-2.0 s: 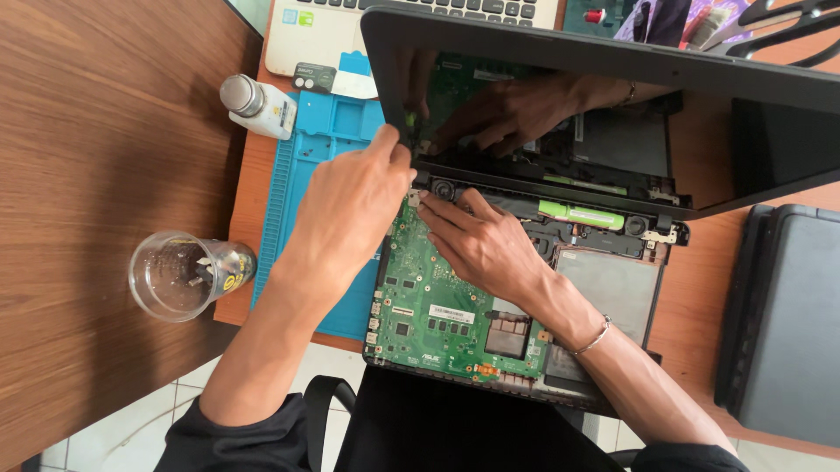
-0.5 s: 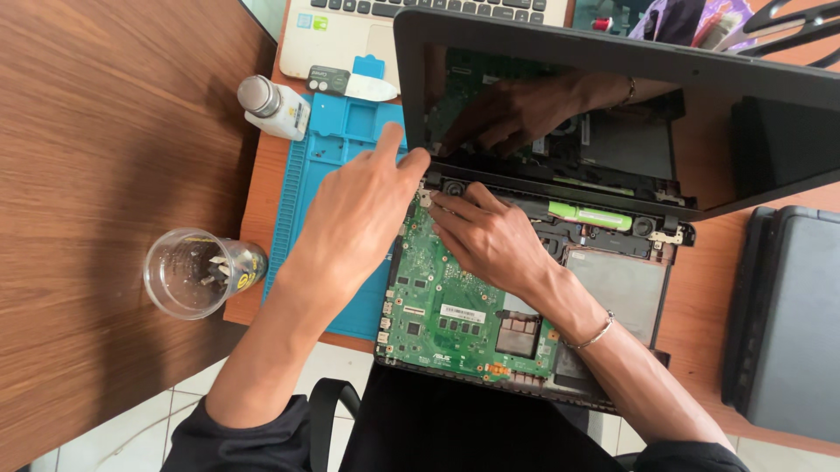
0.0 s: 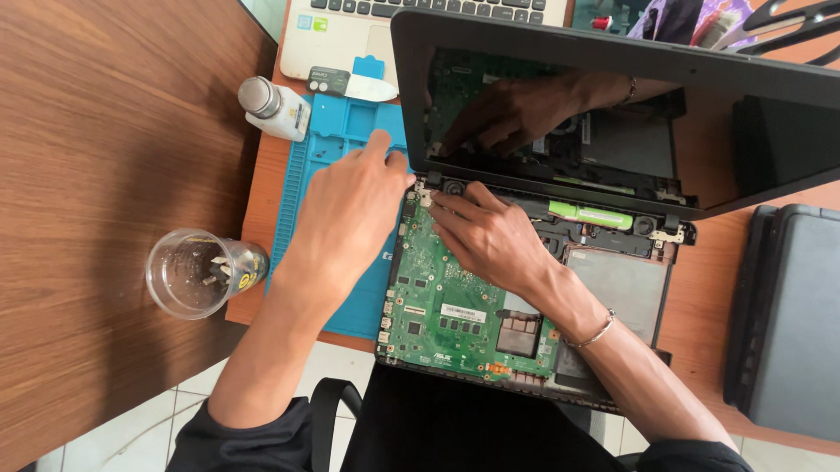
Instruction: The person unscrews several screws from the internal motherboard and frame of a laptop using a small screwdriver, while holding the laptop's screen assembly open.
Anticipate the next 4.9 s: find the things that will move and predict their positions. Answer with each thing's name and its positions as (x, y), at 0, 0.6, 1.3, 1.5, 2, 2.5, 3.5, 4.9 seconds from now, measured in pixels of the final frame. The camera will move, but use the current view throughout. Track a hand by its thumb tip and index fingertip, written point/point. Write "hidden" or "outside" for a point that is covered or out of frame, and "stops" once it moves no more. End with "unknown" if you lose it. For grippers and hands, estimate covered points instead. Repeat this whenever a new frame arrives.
small lime-green screwdriver: hidden (350, 224) (341, 238) (342, 237) (356, 230) (342, 235) (325, 241) (308, 162)
left hand: (410, 179)/(389, 176) (341, 233)/(333, 227) (340, 244)/(328, 246) (341, 243)/(328, 242) (351, 238)/(341, 236) (336, 240)/(324, 235) (319, 248)/(307, 246) (297, 184)/(294, 172)
right hand: (441, 230)/(436, 207) (409, 228)/(403, 204) (389, 216)/(383, 203) (397, 211)/(383, 195) (428, 213)/(409, 198) (416, 230)/(407, 202) (379, 237)/(374, 225) (398, 221)/(389, 200)

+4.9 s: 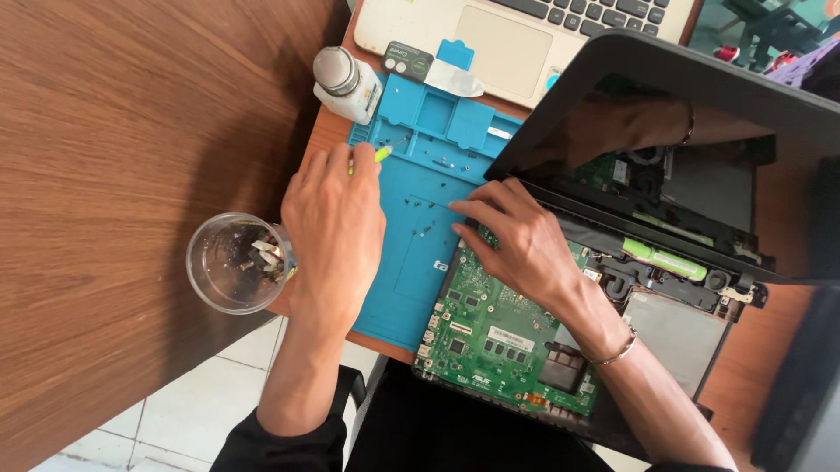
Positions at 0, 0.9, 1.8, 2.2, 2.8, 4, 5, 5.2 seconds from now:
small lime-green screwdriver: (381, 155) (433, 233) (493, 203) (501, 196) hidden hidden hidden (535, 135)
left hand: (364, 177)/(364, 163) (420, 243)/(417, 232) (475, 209)/(472, 208) (476, 202)/(475, 200) (482, 203)/(490, 188) (486, 201)/(497, 179) (475, 186)/(472, 177) (490, 202)/(511, 175)
right hand: (460, 230)/(455, 207) (475, 231)/(475, 217) (508, 250)/(508, 223) (511, 248)/(509, 223) stops

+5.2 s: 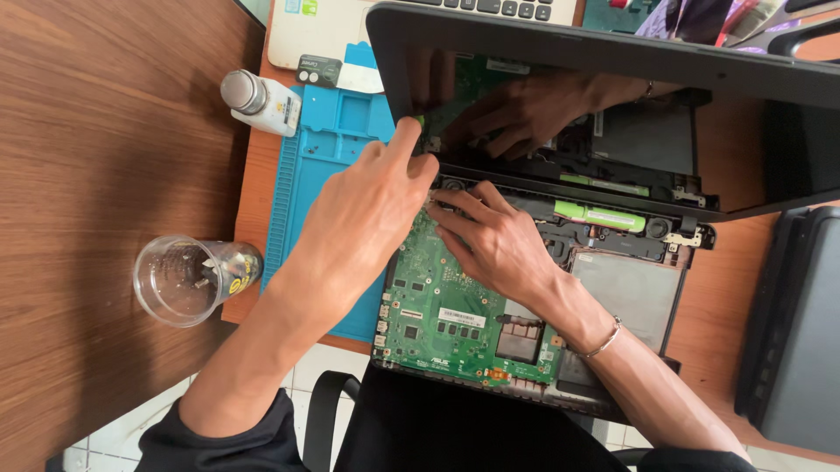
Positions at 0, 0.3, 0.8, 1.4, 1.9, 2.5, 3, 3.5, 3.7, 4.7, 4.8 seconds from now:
left hand: (394, 193)/(407, 164) (382, 185)/(377, 180) (378, 187)/(373, 181) (380, 198)/(377, 191) (389, 185)/(386, 178) (395, 193)/(398, 179) (384, 193)/(385, 184) (391, 194)/(390, 176) (387, 201)/(387, 192) stops

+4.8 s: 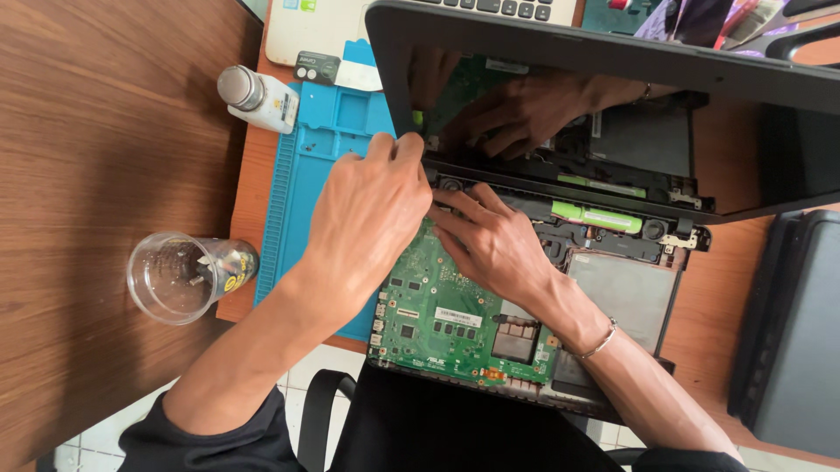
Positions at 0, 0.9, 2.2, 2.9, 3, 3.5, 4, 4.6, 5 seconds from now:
left hand: (387, 193)/(387, 190) (377, 184)/(371, 180) (389, 186)/(387, 182) (401, 182)/(393, 185) (401, 182)/(393, 182) (389, 186)/(394, 178) (391, 188)/(394, 178) (385, 191)/(392, 172) (390, 189)/(401, 175)

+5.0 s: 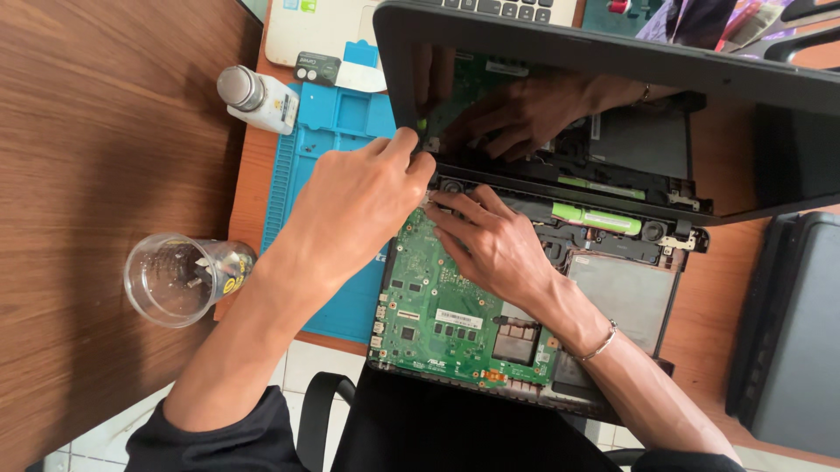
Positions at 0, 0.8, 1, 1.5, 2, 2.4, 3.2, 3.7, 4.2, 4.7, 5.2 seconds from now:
left hand: (390, 188)/(402, 174) (388, 192)/(405, 163) (383, 183)/(396, 159) (379, 189)/(403, 156) (396, 186)/(406, 176) (383, 186)/(397, 168) (399, 185)/(405, 170) (388, 192)/(395, 177) (396, 186)/(400, 179) (405, 183)/(406, 173) (392, 185)/(401, 168)

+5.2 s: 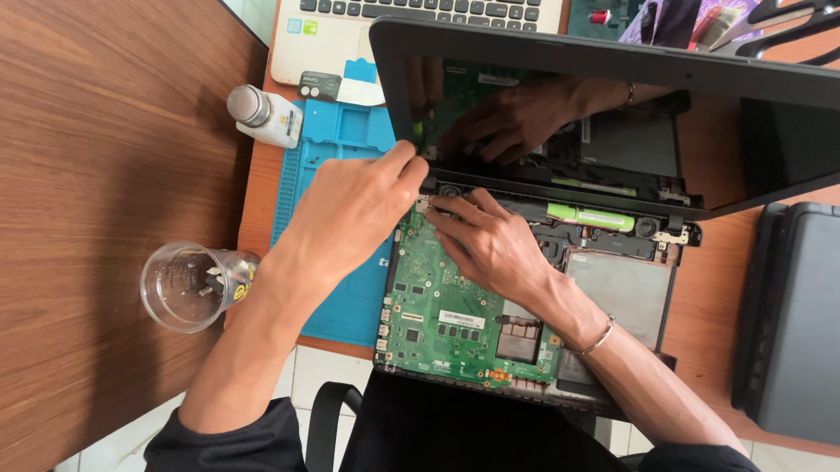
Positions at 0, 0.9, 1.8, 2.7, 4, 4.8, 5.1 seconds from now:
left hand: (391, 190)/(399, 173) (397, 187)/(396, 176) (387, 187)/(396, 166) (404, 193)/(388, 170) (410, 187)/(392, 180) (412, 182)/(378, 185) (374, 199)/(383, 170)

